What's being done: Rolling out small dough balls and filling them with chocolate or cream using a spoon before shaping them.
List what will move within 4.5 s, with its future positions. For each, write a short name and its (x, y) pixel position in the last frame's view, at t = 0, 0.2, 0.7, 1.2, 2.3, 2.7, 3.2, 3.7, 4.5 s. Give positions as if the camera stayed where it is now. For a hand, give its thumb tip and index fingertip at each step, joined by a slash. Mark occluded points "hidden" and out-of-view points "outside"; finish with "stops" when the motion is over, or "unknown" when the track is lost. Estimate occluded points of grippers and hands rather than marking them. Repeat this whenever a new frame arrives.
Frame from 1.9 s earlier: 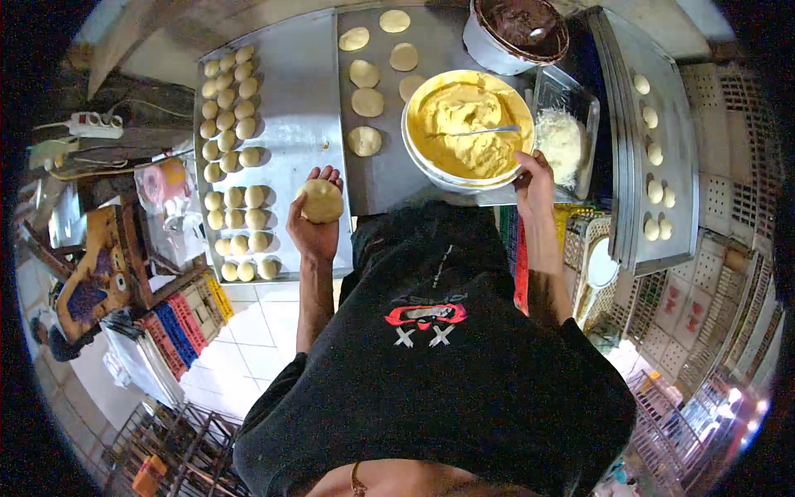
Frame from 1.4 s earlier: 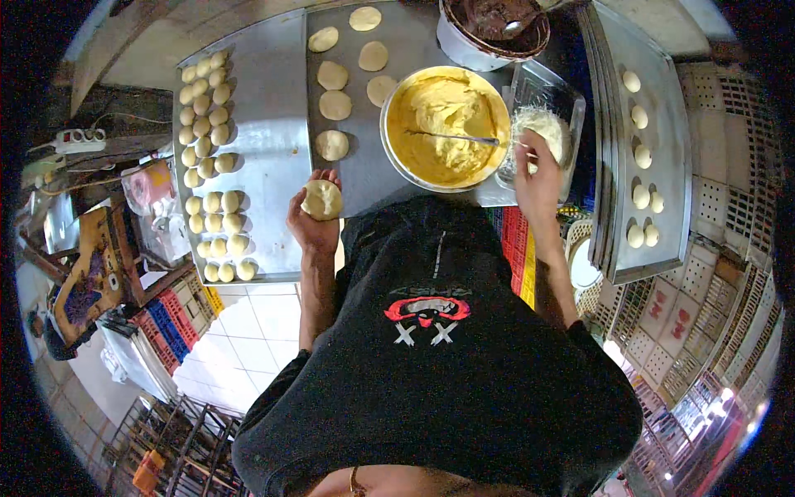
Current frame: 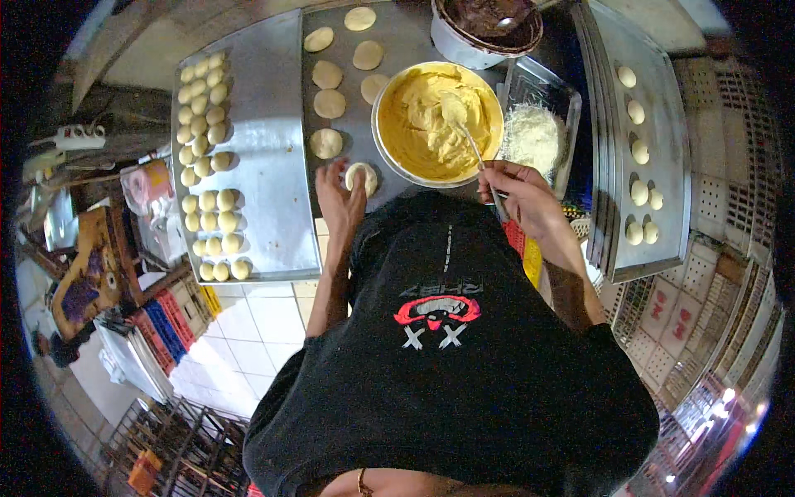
metal spoon: (475, 152) (459, 154) (446, 132) (412, 136) (448, 146) (462, 150) (494, 177) (475, 187) (452, 146)
grey-green cloth: hidden hidden hidden hidden (590, 341) (590, 341) (590, 341) (567, 299) (560, 298)
left hand: (364, 166)/(355, 161) (437, 186)/(440, 193) (443, 193)/(439, 196) (416, 193)/(419, 203) (425, 215)/(426, 217) (478, 207)/(475, 205) (516, 232)/(512, 227) (500, 237)/(502, 234) (463, 196)/(468, 201)
right hand: (487, 171)/(479, 170) (462, 164)/(456, 164) (453, 113)/(446, 110) (490, 161)/(515, 140) (475, 200)/(472, 167) (554, 301)/(574, 298) (570, 351)/(569, 354) (586, 307)/(576, 309) (535, 265)/(541, 272)

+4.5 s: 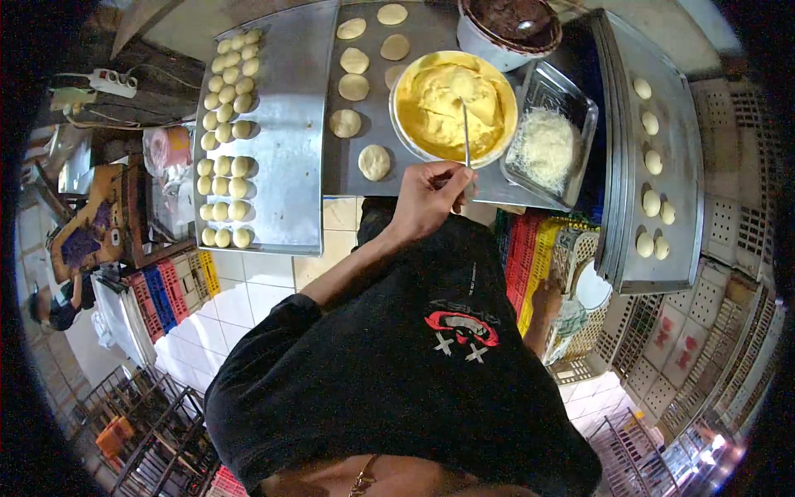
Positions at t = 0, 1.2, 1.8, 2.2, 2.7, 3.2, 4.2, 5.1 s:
metal spoon: (466, 129) (463, 157) (436, 120) (466, 109) (470, 159) (447, 112) (465, 117) (429, 96)
flat dough disc: (374, 162) (366, 165) (405, 113) (359, 138) (379, 160) stops
flat dough disc: (345, 123) (345, 123) (345, 123) (345, 123) (352, 127) (370, 100) (358, 122) (358, 122)
flat dough disc: (354, 87) (354, 87) (354, 87) (354, 87) (354, 87) (354, 87) (358, 90) (394, 80)
left hand: (471, 171)/(476, 180) (369, 166)/(368, 163) (359, 101)/(398, 90) (334, 122)/(363, 121) (346, 131)/(343, 117) (349, 93)/(381, 87) (357, 96)/(349, 85) (356, 67)/(403, 50)
right hand: (541, 277)/(546, 285) (489, 167)/(485, 162) (477, 138)/(472, 125) (497, 131)/(493, 122) (498, 169)/(490, 161) (466, 136)/(465, 126) (489, 137)/(479, 127) (456, 109)/(454, 97)

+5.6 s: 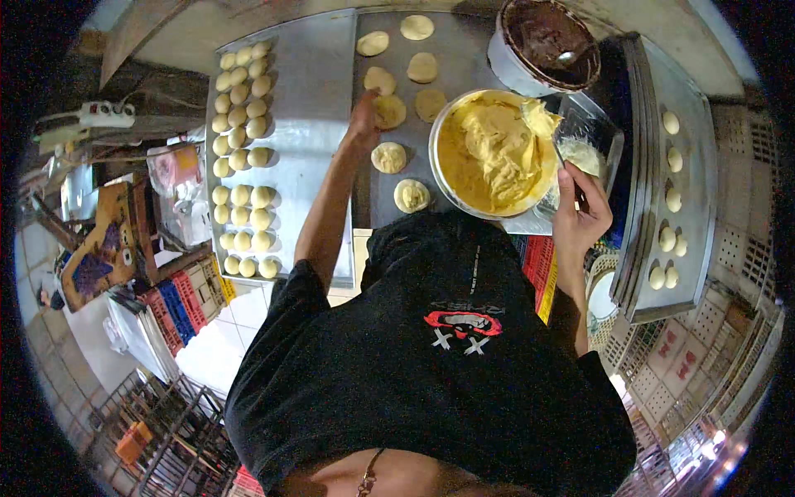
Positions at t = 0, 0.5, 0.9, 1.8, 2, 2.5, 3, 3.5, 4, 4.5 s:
metal spoon: (554, 145) (502, 199) (497, 196) (546, 151) (526, 181) (499, 211) (509, 145) (570, 133) (518, 197) (524, 165)
flat dough disc: (379, 81) (384, 86) (381, 128) (387, 79) stops
flat dough disc: (430, 104) (430, 104) (430, 104) (430, 104) (430, 104) (412, 100) (481, 128) (423, 92) (424, 111) (424, 111)
left hand: (370, 88)/(385, 87) (382, 81)/(373, 70) (366, 117)/(381, 112) (384, 63)/(389, 63) (414, 77)/(412, 62) (412, 105)/(408, 93) (427, 117)/(478, 109) (413, 75)/(422, 74) (429, 66)/(429, 46) (405, 64)/(432, 58)
right hand: (564, 173)/(569, 162) (511, 216)/(504, 210) (518, 219)/(517, 213) (558, 179)/(560, 170) (540, 192)/(535, 181) (523, 223)/(519, 217) (533, 171)/(535, 160) (576, 161)/(580, 149) (538, 210)/(528, 200) (541, 187)/(540, 181)

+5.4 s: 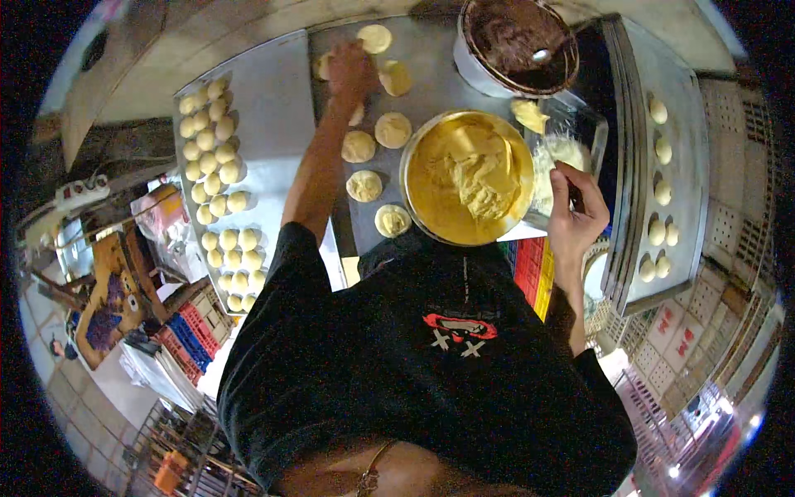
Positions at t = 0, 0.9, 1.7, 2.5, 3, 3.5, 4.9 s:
metal spoon: (545, 145) (503, 202) (504, 176) (534, 143) (511, 226) (487, 229) (530, 245)
flat dough disc: (325, 66) (379, 159) (455, 191) (344, 67) (340, 71) (334, 80) (334, 80)
flat dough disc: (374, 39) (374, 39) (374, 39) (374, 39) (374, 43) (325, 187) (414, 226)
left hand: (364, 57)/(359, 50) (340, 142)/(384, 127) (407, 176)/(464, 156) (355, 44)/(345, 29) (378, 50)/(367, 41) (297, 182)/(321, 162) (365, 206)/(407, 181)
right hand: (556, 175)/(558, 167) (517, 228)/(516, 218) (529, 189)/(531, 185) (551, 166)/(553, 160) (543, 242)/(531, 231) (505, 232)/(501, 225) (454, 224)/(446, 209)

